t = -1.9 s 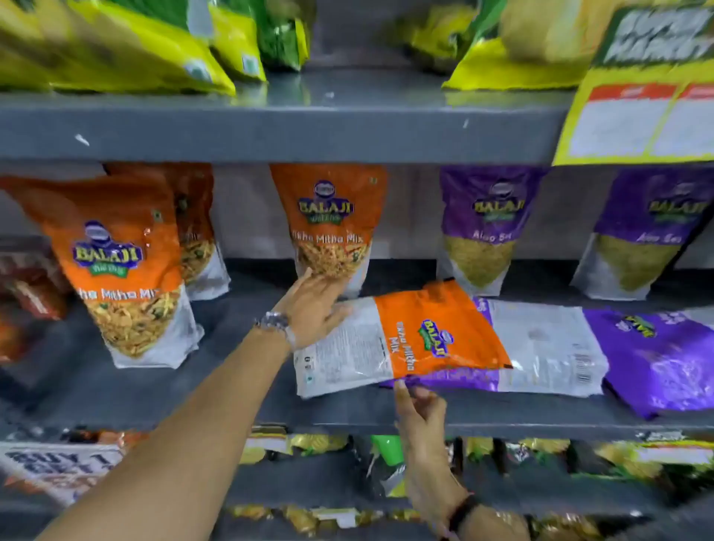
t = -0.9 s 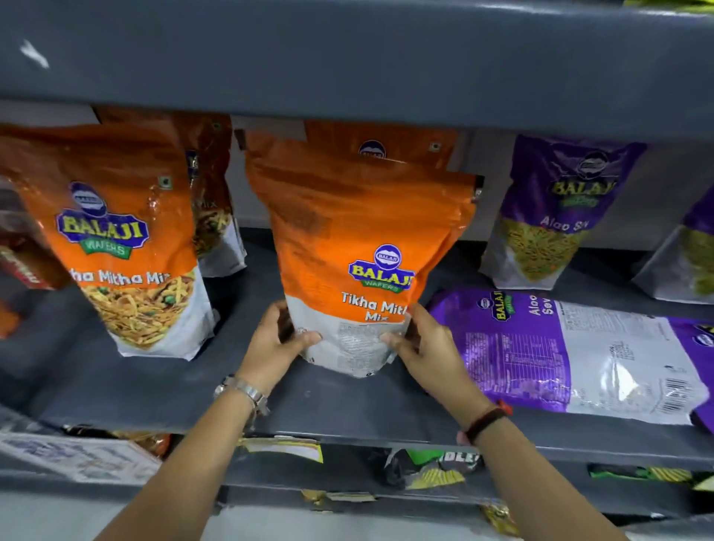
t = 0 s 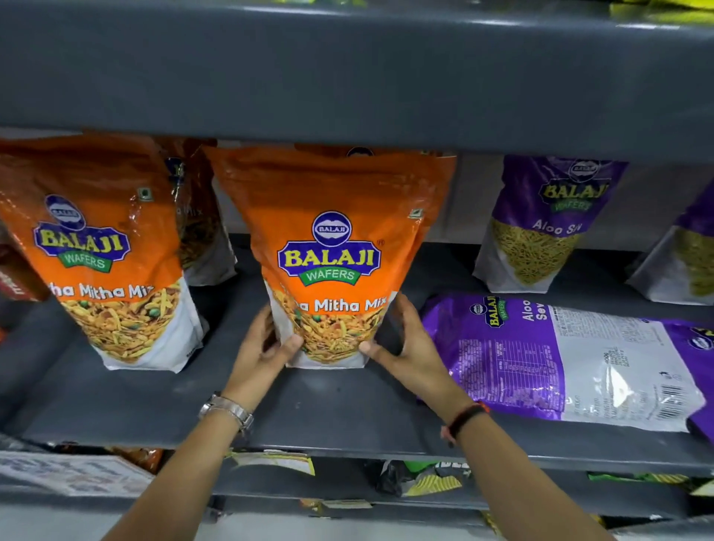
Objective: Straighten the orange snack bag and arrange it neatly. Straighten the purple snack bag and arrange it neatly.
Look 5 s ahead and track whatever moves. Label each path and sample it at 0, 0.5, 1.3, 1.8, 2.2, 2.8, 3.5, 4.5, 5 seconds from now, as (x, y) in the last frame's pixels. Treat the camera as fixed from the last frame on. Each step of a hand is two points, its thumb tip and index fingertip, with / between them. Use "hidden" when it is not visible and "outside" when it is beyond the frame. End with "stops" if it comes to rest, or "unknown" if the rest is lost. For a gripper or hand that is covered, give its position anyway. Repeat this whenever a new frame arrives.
purple Balaji Aloo Sev bag: (558, 360) (558, 360) (528, 355) (543, 279) (537, 278) (571, 287) (535, 273) (555, 275) (555, 275)
purple Balaji Aloo Sev bag: (695, 368) (695, 368) (695, 368) (695, 368) (695, 368) (695, 368) (695, 368) (630, 366) (606, 354)
left hand: (308, 332)/(286, 300) (317, 330)/(256, 293) (519, 383)/(522, 380) (530, 272)/(541, 289) (540, 377)/(514, 318) (505, 307)/(569, 313) (517, 370)/(491, 318) outside outside/(695, 375)
right hand: (357, 343)/(378, 289) (391, 331)/(412, 277) (625, 342)/(595, 323) (568, 374)/(566, 327) (571, 380)/(580, 328) (666, 360)/(587, 324) (574, 373)/(584, 326) outside outside

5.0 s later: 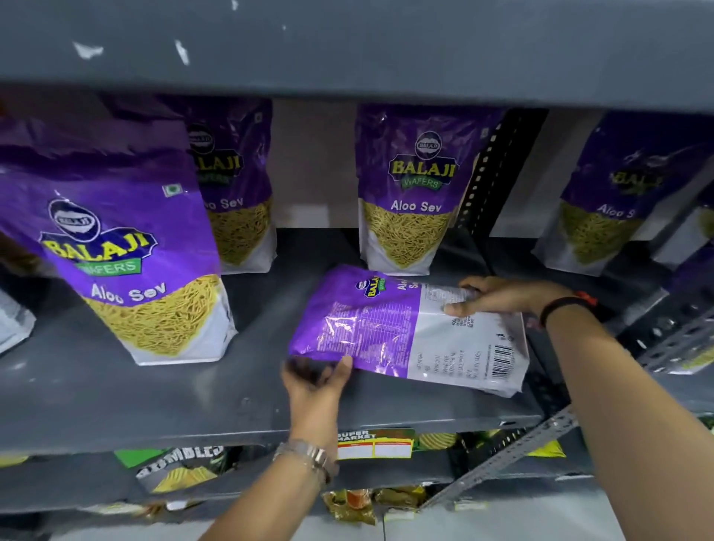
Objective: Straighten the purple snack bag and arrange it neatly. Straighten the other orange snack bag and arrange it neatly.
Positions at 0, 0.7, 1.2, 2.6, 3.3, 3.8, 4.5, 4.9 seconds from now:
purple Balaji Aloo Sev bag: (117, 245) (117, 245) (117, 245) (117, 245) (117, 245) (117, 245) (117, 245) (163, 252)
purple Balaji Aloo Sev bag: (411, 331) (406, 243) (396, 255) (394, 255) (441, 268) (442, 273) (483, 274) (483, 274)
left hand: (349, 360)/(318, 342) (344, 221)/(365, 250) (379, 352)/(353, 290) (368, 355)/(349, 312) (396, 368)/(370, 332) (397, 372)/(378, 341) (165, 381)/(177, 341) (160, 366)/(145, 313)
right hand: (443, 312)/(452, 295) (418, 318)/(441, 277) (453, 294)/(420, 284) (402, 360)/(422, 311) (449, 372)/(461, 334) (448, 379)/(461, 341) (262, 367)/(279, 328) (199, 360)/(228, 321)

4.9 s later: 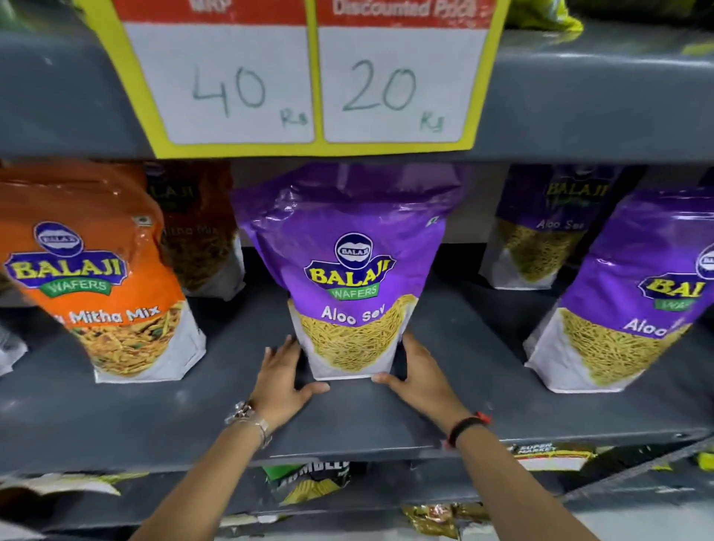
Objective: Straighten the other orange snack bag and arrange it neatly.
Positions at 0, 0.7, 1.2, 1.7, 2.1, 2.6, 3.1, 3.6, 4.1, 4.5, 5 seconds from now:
orange Balaji Tikha Mitha Mix bag: (89, 273) (89, 273) (89, 273) (89, 273) (100, 272) (140, 297) (135, 300) (88, 301) stops
purple Balaji Aloo Sev bag: (351, 273) (388, 291) (388, 292) (409, 298) stops
orange Balaji Tikha Mitha Mix bag: (9, 348) (9, 348) (9, 348) (9, 348) (9, 348) (9, 348) (9, 348) (9, 348) (9, 348) outside outside
left hand: (329, 380)/(304, 330) (353, 393)/(333, 358) (354, 395)/(336, 362) (237, 395)/(199, 348) (101, 379)/(83, 319) (139, 402)/(122, 361) (133, 403)/(121, 361) (105, 402)/(77, 347) outside outside outside
right hand: (370, 375)/(385, 336) (401, 395)/(417, 353) (403, 398)/(416, 358) (365, 396)/(394, 364) (134, 385)/(160, 323) (159, 403)/(198, 352) (170, 411)/(206, 361) (153, 406)/(230, 341) outside/(15, 338) outside/(2, 339) outside

